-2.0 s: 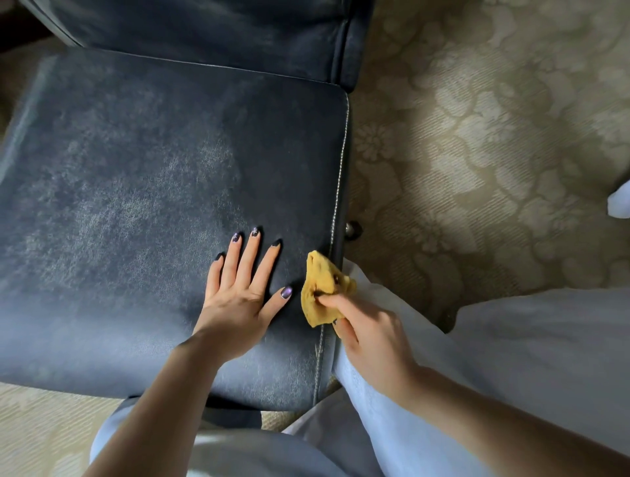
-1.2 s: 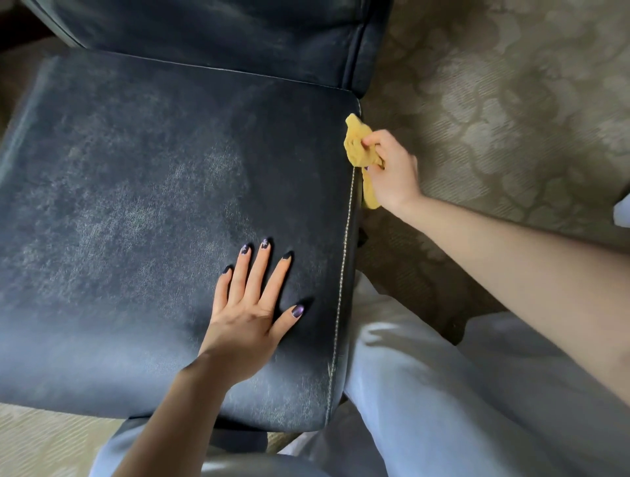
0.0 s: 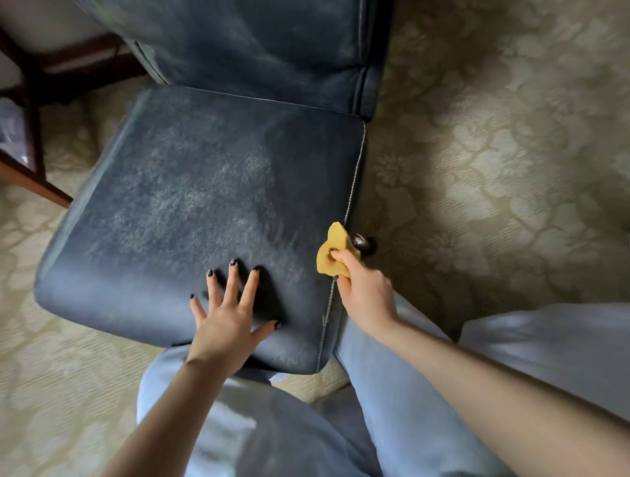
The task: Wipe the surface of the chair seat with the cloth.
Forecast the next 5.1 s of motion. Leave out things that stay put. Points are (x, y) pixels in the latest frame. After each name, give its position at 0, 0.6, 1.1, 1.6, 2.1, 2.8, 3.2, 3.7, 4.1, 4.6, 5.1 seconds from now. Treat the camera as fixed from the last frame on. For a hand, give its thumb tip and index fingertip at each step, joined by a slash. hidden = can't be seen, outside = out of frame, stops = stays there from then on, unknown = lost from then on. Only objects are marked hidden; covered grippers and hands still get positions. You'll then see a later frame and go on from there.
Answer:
yellow cloth: (336, 250) (333, 208) (300, 259) (299, 309) (293, 205) (279, 316) (265, 281) (268, 181) (268, 285) (298, 306) (305, 197)
left hand: (269, 336)/(249, 284) (277, 386)/(249, 295) (272, 383)/(248, 298) (273, 375)/(245, 294) (261, 368)/(231, 302) (263, 357)/(237, 289) (266, 352)/(237, 288) (262, 351)/(237, 286) (263, 352)/(222, 285) (262, 358)/(225, 285) (262, 358)/(226, 284)
right hand: (340, 272)/(331, 247) (346, 229)/(333, 208) (310, 282)/(297, 275) (317, 306)/(305, 314) (307, 216)/(297, 209) (279, 343)/(266, 346) (278, 285)/(267, 284) (266, 192)/(265, 189) (264, 311)/(250, 301) (306, 316)/(296, 324) (317, 209)/(305, 203)

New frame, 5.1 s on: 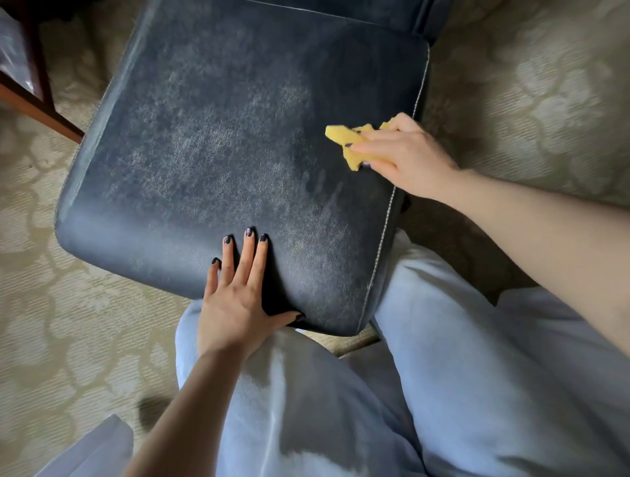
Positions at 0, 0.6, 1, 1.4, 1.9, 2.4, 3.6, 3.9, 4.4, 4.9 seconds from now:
yellow cloth: (354, 141) (332, 259) (330, 268) (365, 147) (343, 197) (315, 282) (307, 71) (300, 132) (314, 266) (382, 215)
black leather swivel chair: (261, 130) (259, 130) (260, 130) (257, 132) (256, 131) (256, 130) (246, 140) (244, 136) (263, 123) (276, 129)
left hand: (298, 318)/(260, 238) (296, 316)/(260, 236) (296, 316)/(259, 236) (297, 316)/(261, 236) (296, 317)/(261, 236) (297, 316)/(260, 236) (298, 317)/(262, 235) (300, 317)/(263, 232) (299, 319)/(263, 234) (318, 310)/(262, 228)
right hand: (367, 156)/(352, 148) (339, 277)/(326, 264) (343, 277)/(329, 273) (377, 162)/(361, 150) (344, 217)/(336, 205) (337, 285)/(317, 291) (319, 74)/(308, 67) (302, 147)/(297, 138) (324, 281)/(311, 283) (389, 228)/(375, 220)

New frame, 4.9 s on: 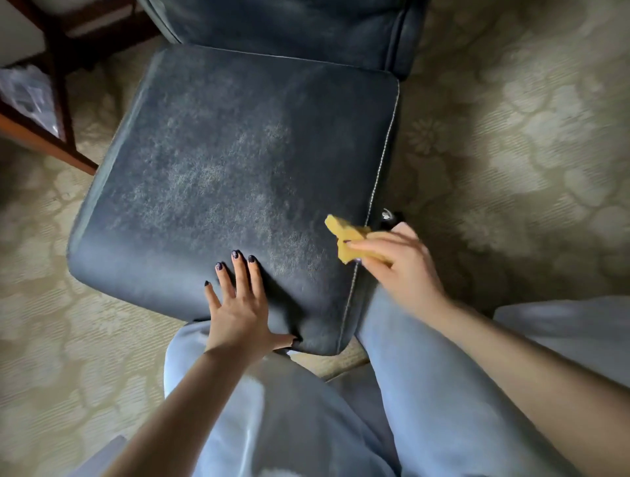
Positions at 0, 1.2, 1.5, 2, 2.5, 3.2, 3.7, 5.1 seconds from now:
yellow cloth: (351, 240) (360, 286) (379, 291) (387, 289) (374, 267) (355, 321) (338, 221) (373, 275)
black leather swivel chair: (256, 165) (251, 168) (244, 160) (248, 143) (255, 157) (255, 162) (249, 163) (235, 152)
left hand: (301, 331)/(246, 254) (308, 329)/(261, 266) (310, 350)/(286, 295) (315, 355)/(289, 292) (324, 347)/(288, 281) (315, 345)/(289, 281) (307, 341)/(292, 278) (346, 315)/(337, 253)
right hand: (358, 252)/(346, 245) (370, 306)/(359, 294) (381, 306)/(372, 295) (385, 287)/(377, 288) (372, 255)/(370, 242) (362, 346)/(350, 336) (350, 232)/(338, 218) (396, 296)/(381, 288)

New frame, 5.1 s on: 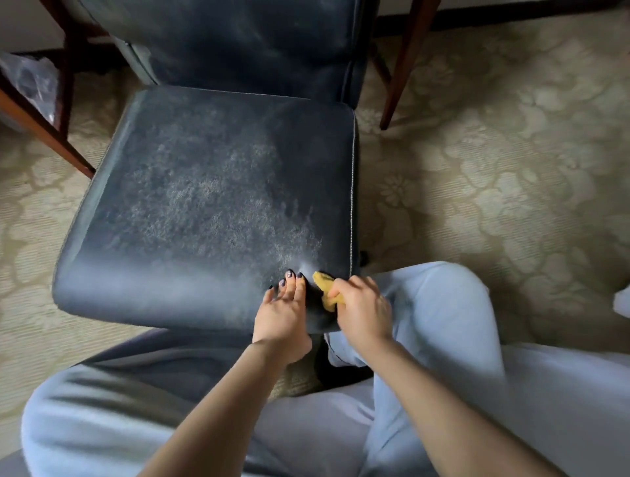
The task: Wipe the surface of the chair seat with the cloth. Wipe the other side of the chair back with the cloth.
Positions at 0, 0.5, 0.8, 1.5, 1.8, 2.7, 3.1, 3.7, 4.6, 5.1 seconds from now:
yellow cloth: (328, 291) (343, 244) (273, 287) (353, 222) (343, 197) hidden hidden hidden hidden hidden
black leather swivel chair: (226, 167) (211, 182) (211, 167) (197, 169) (173, 181) hidden hidden hidden hidden hidden
left hand: (299, 323)/(300, 268) (323, 296)/(315, 252) (274, 336)/(261, 286) (357, 264)/(340, 242) (345, 236)/(342, 220) unknown
right hand: (345, 313)/(333, 303) (350, 252)/(342, 237) (279, 308)/(271, 295) (365, 230)/(351, 224) (353, 211)/(340, 198) unknown

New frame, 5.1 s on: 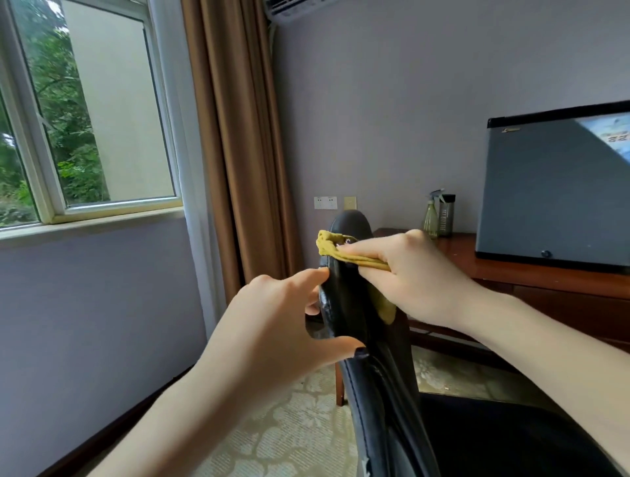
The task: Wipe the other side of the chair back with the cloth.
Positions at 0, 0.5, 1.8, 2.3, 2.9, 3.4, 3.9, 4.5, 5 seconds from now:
yellow cloth: (352, 259) (354, 288) (342, 241) (341, 260) (341, 215) (333, 228) (348, 269) (339, 214) (355, 228)
black leather swivel chair: (384, 379) (393, 387) (380, 350) (380, 364) (376, 338) (375, 354) (381, 377) (377, 348) (377, 357)
left hand: (373, 346)/(348, 247) (367, 338)/(342, 246) (354, 349)/(347, 240) (355, 346)/(348, 251) (317, 305)/(338, 246) (340, 324)/(348, 250) (352, 352)/(344, 252) (335, 310)/(348, 248) (333, 318)/(345, 257)
right hand: (350, 262)/(330, 235) (357, 293)/(333, 251) (337, 245)/(328, 225) (342, 273)/(325, 235) (343, 213)/(337, 218) (333, 230)/(328, 234) (356, 285)/(333, 249) (340, 214)/(335, 210) (355, 236)/(346, 230)

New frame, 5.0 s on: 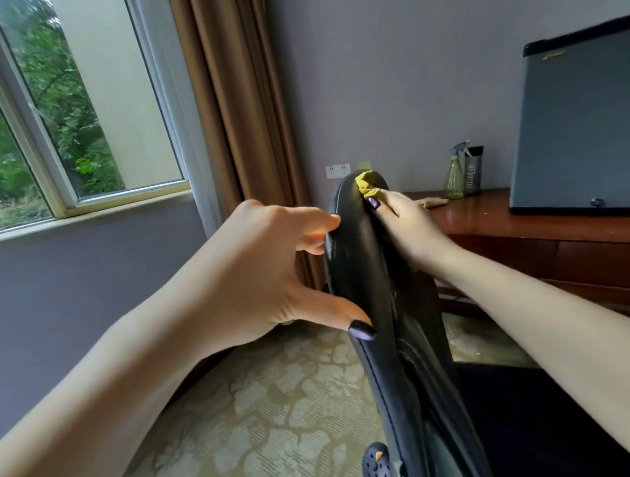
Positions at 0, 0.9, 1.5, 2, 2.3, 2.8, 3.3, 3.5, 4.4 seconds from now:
yellow cloth: (369, 187) (437, 316) (397, 249) (412, 297) (400, 262) (414, 243) (397, 238) (396, 234) (399, 253)
black leather swivel chair: (408, 344) (480, 455) (447, 387) (441, 401) (434, 386) (430, 372) (429, 376) stops
left hand: (348, 298)/(357, 220) (409, 256)/(398, 231) (340, 206)/(378, 262) (359, 203)/(375, 247) (359, 207)/(371, 237) (363, 205)/(380, 247) unknown
right hand: (371, 197)/(360, 191) (440, 313)/(401, 259) (393, 254)/(382, 245) (417, 310)/(390, 292) (401, 260)/(387, 250) (410, 205)/(409, 226) (376, 215)/(371, 205) (386, 233)/(377, 229) (397, 253)/(386, 255)

